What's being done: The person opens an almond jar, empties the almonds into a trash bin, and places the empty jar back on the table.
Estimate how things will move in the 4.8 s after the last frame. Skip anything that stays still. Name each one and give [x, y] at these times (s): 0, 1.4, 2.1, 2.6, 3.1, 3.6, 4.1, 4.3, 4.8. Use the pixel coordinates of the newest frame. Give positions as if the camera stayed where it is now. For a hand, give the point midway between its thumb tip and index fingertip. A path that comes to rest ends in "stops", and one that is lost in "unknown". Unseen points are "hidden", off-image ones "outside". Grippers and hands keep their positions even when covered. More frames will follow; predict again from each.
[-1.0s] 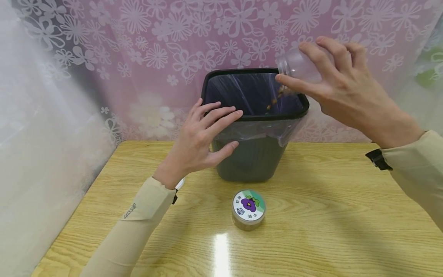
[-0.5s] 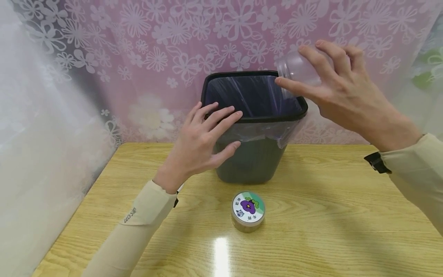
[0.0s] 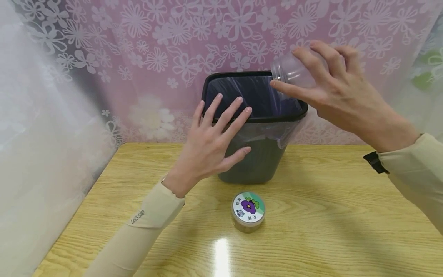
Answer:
clear open plastic jar: [298, 71] [289, 75] [284, 75] [288, 72] [281, 74] [274, 72] [278, 70] stops
right hand: [300, 89] [292, 84] [294, 88] [298, 85] [296, 95] [291, 91] [293, 89] [292, 89] [290, 91]

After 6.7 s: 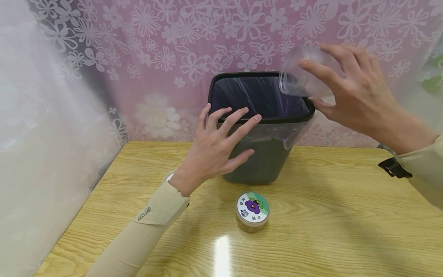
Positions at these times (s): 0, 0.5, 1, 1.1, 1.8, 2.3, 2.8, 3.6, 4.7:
clear open plastic jar: [309, 73] [318, 73] [334, 81] [337, 82] [346, 100] [346, 117] [339, 139] [312, 158] [279, 179]
left hand: [260, 135] [261, 135] [257, 135] [255, 135] [243, 146] [240, 155] [234, 162] [222, 165] [202, 164]
right hand: [313, 83] [324, 83] [340, 86] [343, 88] [359, 113] [358, 131] [350, 151] [325, 167] [291, 184]

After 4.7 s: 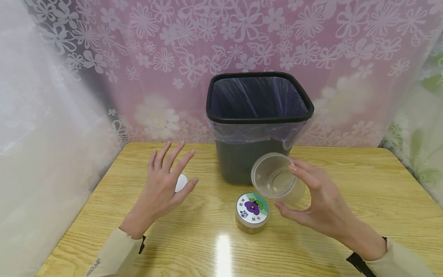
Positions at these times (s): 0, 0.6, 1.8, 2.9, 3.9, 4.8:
clear open plastic jar: [278, 179] [262, 182] [246, 183] [223, 189] [204, 193] [191, 190]
left hand: [200, 165] [199, 168] [195, 184] [179, 182] [173, 178] [163, 176]
right hand: [289, 185] [274, 188] [257, 190] [232, 194] [214, 192] [203, 189]

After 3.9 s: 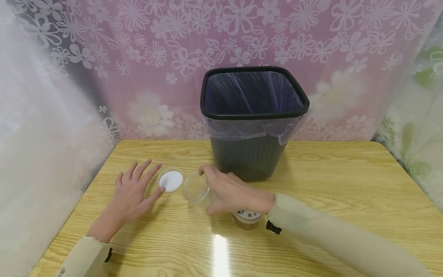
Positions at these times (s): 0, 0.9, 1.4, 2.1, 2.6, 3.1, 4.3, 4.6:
clear open plastic jar: [200, 191] [186, 188] stops
almond jar with purple flower lid: [248, 214] [248, 214] [248, 214] [242, 206] stops
left hand: [168, 176] [157, 174] [159, 175] [171, 176] [179, 178] [189, 181] [223, 195] [231, 197]
right hand: [209, 189] [198, 186] [211, 189] [234, 195] [243, 199] [256, 199] [274, 201] [274, 202]

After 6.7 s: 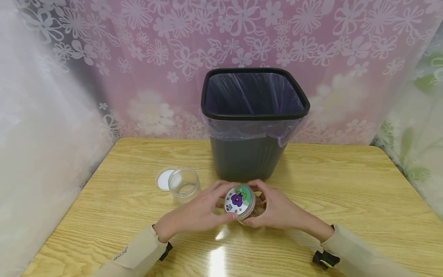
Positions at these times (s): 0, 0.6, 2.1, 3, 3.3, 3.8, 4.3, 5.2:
right hand: [248, 204] [248, 205] [256, 209] [257, 209] [257, 208] [257, 210] [258, 209] [259, 206]

